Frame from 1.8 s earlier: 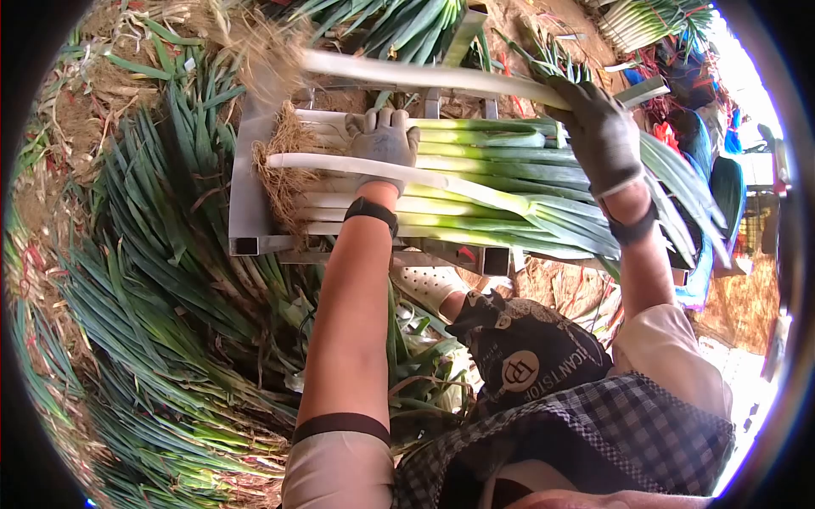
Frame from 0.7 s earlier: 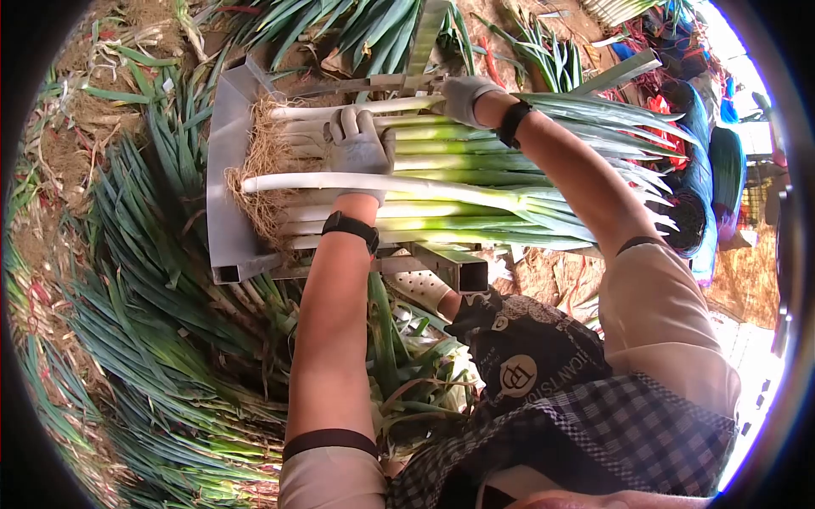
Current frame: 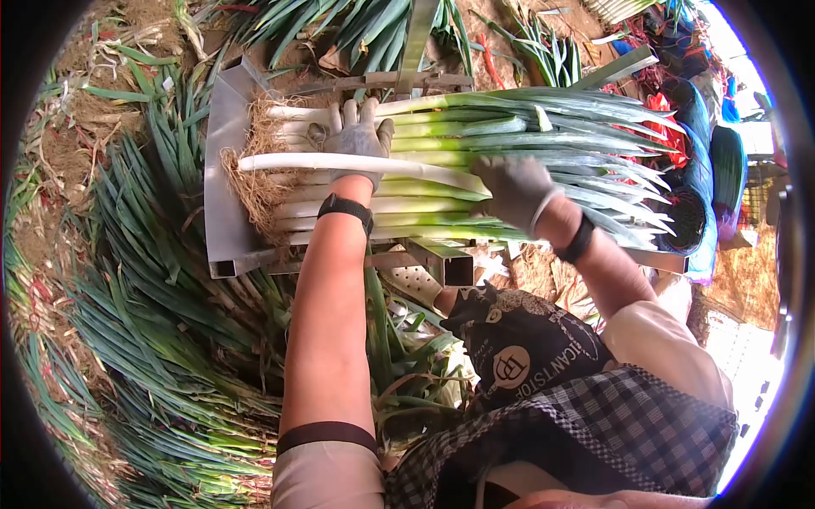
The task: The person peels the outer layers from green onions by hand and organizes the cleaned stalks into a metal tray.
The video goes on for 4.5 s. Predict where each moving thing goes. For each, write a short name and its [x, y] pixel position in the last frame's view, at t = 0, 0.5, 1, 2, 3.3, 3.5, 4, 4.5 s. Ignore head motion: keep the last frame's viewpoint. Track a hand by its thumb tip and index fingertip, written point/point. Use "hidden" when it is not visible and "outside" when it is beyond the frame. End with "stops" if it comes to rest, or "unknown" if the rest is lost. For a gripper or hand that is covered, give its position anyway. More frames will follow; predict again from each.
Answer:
peeled green onion: [458, 178] [487, 77] [473, 82] [463, 95] hidden hidden hidden hidden
left hand: [389, 122]/[375, 100] [387, 122]/[374, 100] [388, 124]/[371, 105] [381, 111]/[357, 91] outside outside outside outside
right hand: [471, 199]/[476, 164] [495, 83]/[487, 68] [465, 89]/[463, 71] [459, 104]/[479, 87] outside outside [408, 439]/[396, 417] [259, 423]/[253, 410]

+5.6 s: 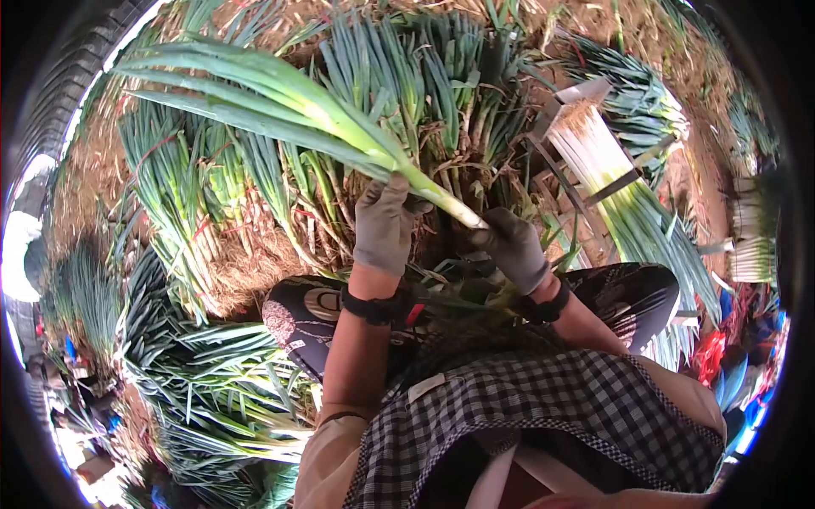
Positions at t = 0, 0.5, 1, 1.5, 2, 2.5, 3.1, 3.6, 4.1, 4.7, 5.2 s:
thick green onion with fanned leaves: [376, 150] [407, 136] [369, 170] [368, 177] [372, 182] [363, 187] [369, 188] [368, 186] [367, 189] [366, 192] [331, 193]
outer green onion leaf: hidden hidden [367, 137] [386, 116] [389, 226] hidden hidden hidden hidden hidden hidden
left hand: [405, 173]/[407, 164] [426, 196]/[427, 196] [369, 169]/[367, 169] [368, 173]/[371, 163] [361, 178]/[364, 161] [362, 181]/[357, 173] [358, 179]/[358, 166] [370, 184]/[367, 173] [359, 185]/[358, 171] [362, 190]/[359, 181] [329, 192]/[324, 171]
right hand: [471, 235]/[478, 225] [488, 228]/[490, 218] [406, 199]/[412, 184] [410, 201]/[403, 194] [422, 222]/[424, 201] [400, 213]/[406, 202] [405, 204]/[401, 202] [429, 217]/[410, 200] [409, 207]/[416, 200] [400, 207]/[413, 201] [482, 178]/[495, 179]

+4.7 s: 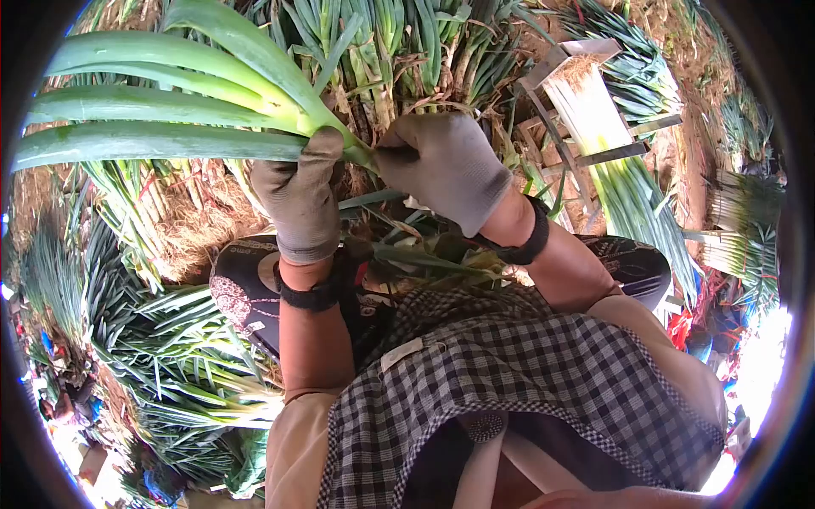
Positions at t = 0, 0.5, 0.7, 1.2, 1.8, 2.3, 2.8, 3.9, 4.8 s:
thick green onion with fanned leaves: [331, 137] [280, 143] [302, 132] [271, 141] [291, 159] [284, 161] [282, 147] [141, 334] [243, 313]
left hand: [325, 136]/[321, 122] [276, 143]/[270, 111] [309, 138]/[299, 109] [272, 150]/[270, 115] [299, 185]/[308, 132] [276, 176]/[298, 129] [231, 141]/[290, 146] [127, 336]/[131, 314] [256, 299]/[231, 296]
right hand: [377, 158]/[395, 149] [478, 125]/[492, 127] [418, 150]/[434, 137] [456, 135]/[465, 133] [385, 213]/[375, 198] [444, 204]/[458, 196] [389, 236]/[378, 260] [441, 206]/[457, 180] [349, 208]/[344, 171]

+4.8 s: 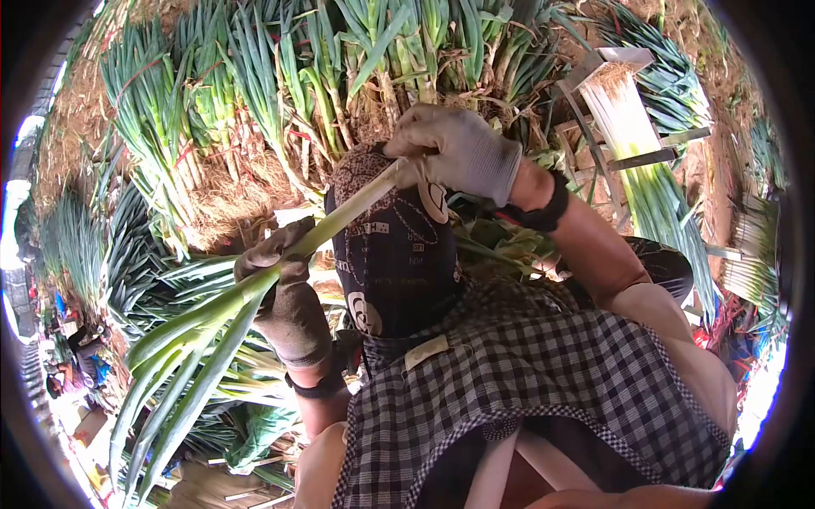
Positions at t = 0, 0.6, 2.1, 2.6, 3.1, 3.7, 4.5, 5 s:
thick green onion with fanned leaves: [280, 265] [284, 272] [271, 264] [267, 275] [175, 250] [555, 23] [641, 81] [690, 46]
left hand: [297, 251]/[272, 246] [310, 259]/[283, 257] [266, 252]/[274, 252] [272, 263]/[277, 257] [170, 255]/[153, 245] [514, 67]/[516, 54] unknown
right hand: [396, 176]/[393, 142] [402, 190]/[396, 177] [485, 191]/[484, 180] [503, 213]/[497, 201] [476, 143]/[475, 124] [581, 4]/outside [555, 117]/[517, 61] unknown

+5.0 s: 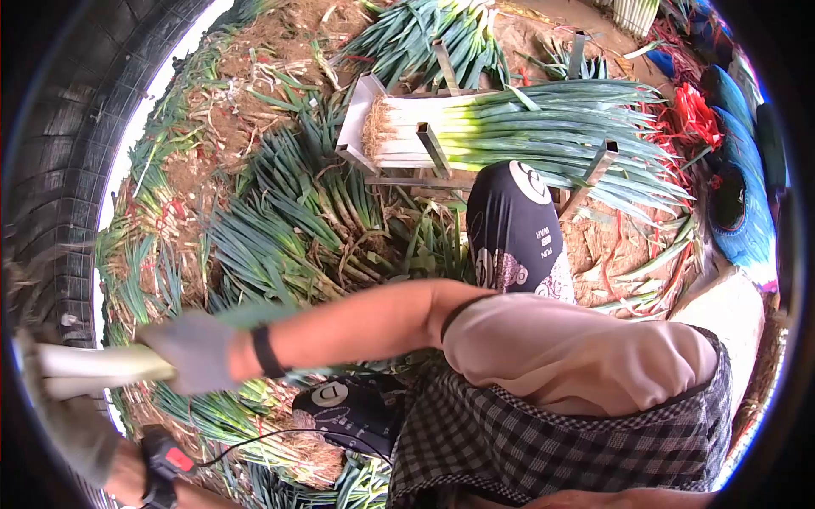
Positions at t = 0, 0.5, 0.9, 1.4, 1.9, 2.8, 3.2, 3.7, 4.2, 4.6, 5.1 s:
thick green onion with fanned leaves: [172, 360] [375, 27] [477, 76] hidden hidden hidden hidden hidden hidden hidden hidden
pair of peeled green onions: hidden hidden hidden [376, 466] [383, 467] [322, 456] [237, 466] [128, 386] [205, 333] [226, 348] [202, 342]
right hand: [174, 377]/[149, 343] [406, 26]/[395, 21] [477, 82]/[458, 67] [394, 134]/[389, 119] [381, 184]/[382, 179] [358, 226]/[354, 211] [335, 251]/[328, 236] [197, 322]/[181, 293] [202, 341]/[207, 319] [244, 351]/[249, 324] [224, 334]/[205, 316]

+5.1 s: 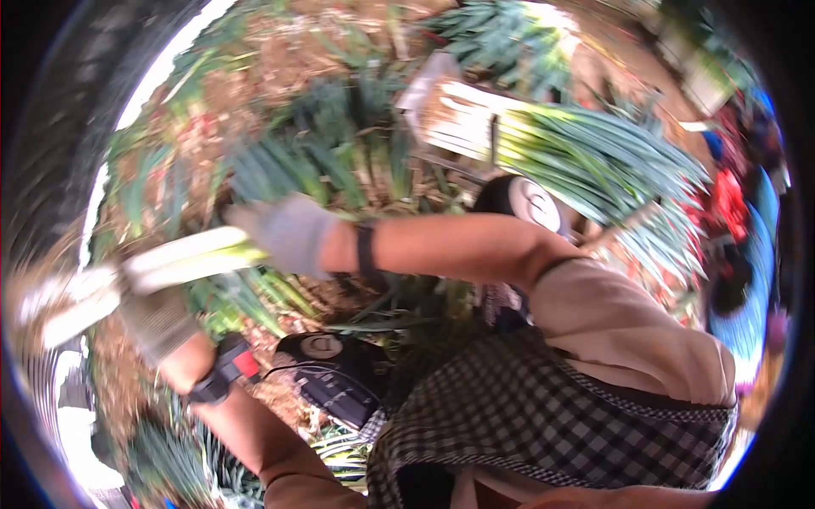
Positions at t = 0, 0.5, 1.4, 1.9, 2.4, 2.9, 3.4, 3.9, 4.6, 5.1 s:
pair of peeled green onions: [223, 252] [523, 28] [470, 125] hidden hidden hidden hidden hidden hidden hidden
green onion with long leaves: hidden hidden hidden [297, 246] [289, 247] [283, 274] [309, 287] [297, 306] [287, 324] [286, 324]
outer green onion leaf: hidden hidden hidden hidden hidden [275, 235] [288, 235] [317, 255] hidden hidden
left hand: [121, 261]/[126, 255] [215, 217]/[252, 180] [227, 270]/[237, 255] [219, 316]/[227, 306] [219, 311]/[227, 302] [310, 295]/[324, 300] [407, 326]/[410, 324] [304, 305]/[305, 302] [287, 329]/[294, 319] [289, 330]/[296, 321]
right hand: [264, 246]/[251, 222] [551, 37]/[527, 12] [534, 109]/[514, 80] [313, 274]/[327, 258] [302, 267]/[307, 265] [336, 316]/[341, 290] [316, 299]/[321, 285] [355, 328]/[362, 316] [333, 332]/[338, 328] [346, 330]/[347, 325]

